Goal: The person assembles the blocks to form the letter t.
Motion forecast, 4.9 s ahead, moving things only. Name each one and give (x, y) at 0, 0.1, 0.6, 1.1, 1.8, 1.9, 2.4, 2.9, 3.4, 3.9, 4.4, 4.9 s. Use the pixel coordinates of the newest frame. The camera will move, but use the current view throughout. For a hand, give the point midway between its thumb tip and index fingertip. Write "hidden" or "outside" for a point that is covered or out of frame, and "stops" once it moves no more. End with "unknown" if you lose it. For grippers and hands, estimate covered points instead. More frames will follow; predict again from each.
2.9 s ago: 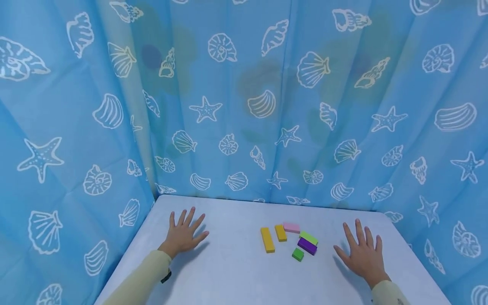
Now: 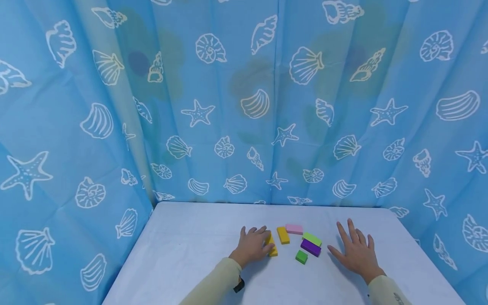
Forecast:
long yellow block: (271, 243) (271, 243) (269, 244) (259, 247) (252, 252) stops
left hand: (275, 235) (277, 237) (276, 241) (265, 245) (260, 249) stops
right hand: (333, 232) (334, 232) (335, 234) (332, 231) (320, 225) (318, 224) (313, 222) unknown

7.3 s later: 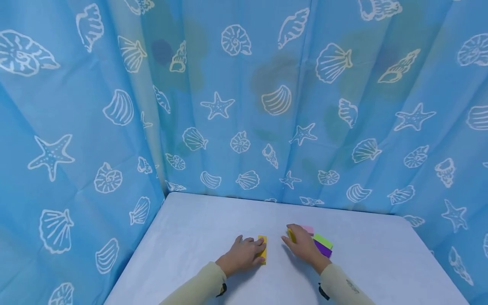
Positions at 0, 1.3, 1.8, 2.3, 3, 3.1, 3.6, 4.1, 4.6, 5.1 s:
short yellow block: (291, 235) (281, 232) (279, 234) (278, 233) (273, 233) (272, 233) (268, 232) (264, 230) (258, 230) (256, 230)
right hand: (287, 229) (283, 228) (284, 228) (283, 230) (281, 230) (280, 230) (277, 229) (272, 226) (266, 225) (265, 226)

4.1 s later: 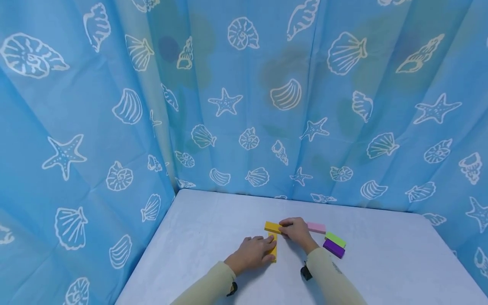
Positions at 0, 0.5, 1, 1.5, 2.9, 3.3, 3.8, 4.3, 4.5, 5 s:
short yellow block: (274, 228) (268, 227) (266, 227) stops

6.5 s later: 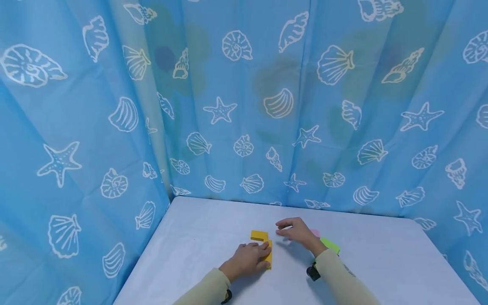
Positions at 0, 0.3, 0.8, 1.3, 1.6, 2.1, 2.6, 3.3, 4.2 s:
right hand: (278, 225) (283, 225) (291, 222) (299, 222) (304, 221) (315, 218) (318, 221) (317, 227) (314, 230)

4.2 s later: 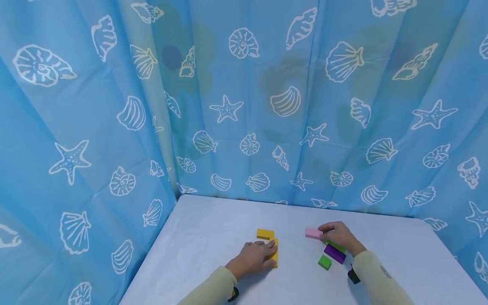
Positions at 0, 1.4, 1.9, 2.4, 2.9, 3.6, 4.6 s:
pink block: (314, 234) (302, 235) (300, 235) (295, 234) (288, 234) (284, 235) (283, 236)
right hand: (320, 230) (308, 231) (305, 228) (301, 230) (293, 229) (290, 231) (289, 232)

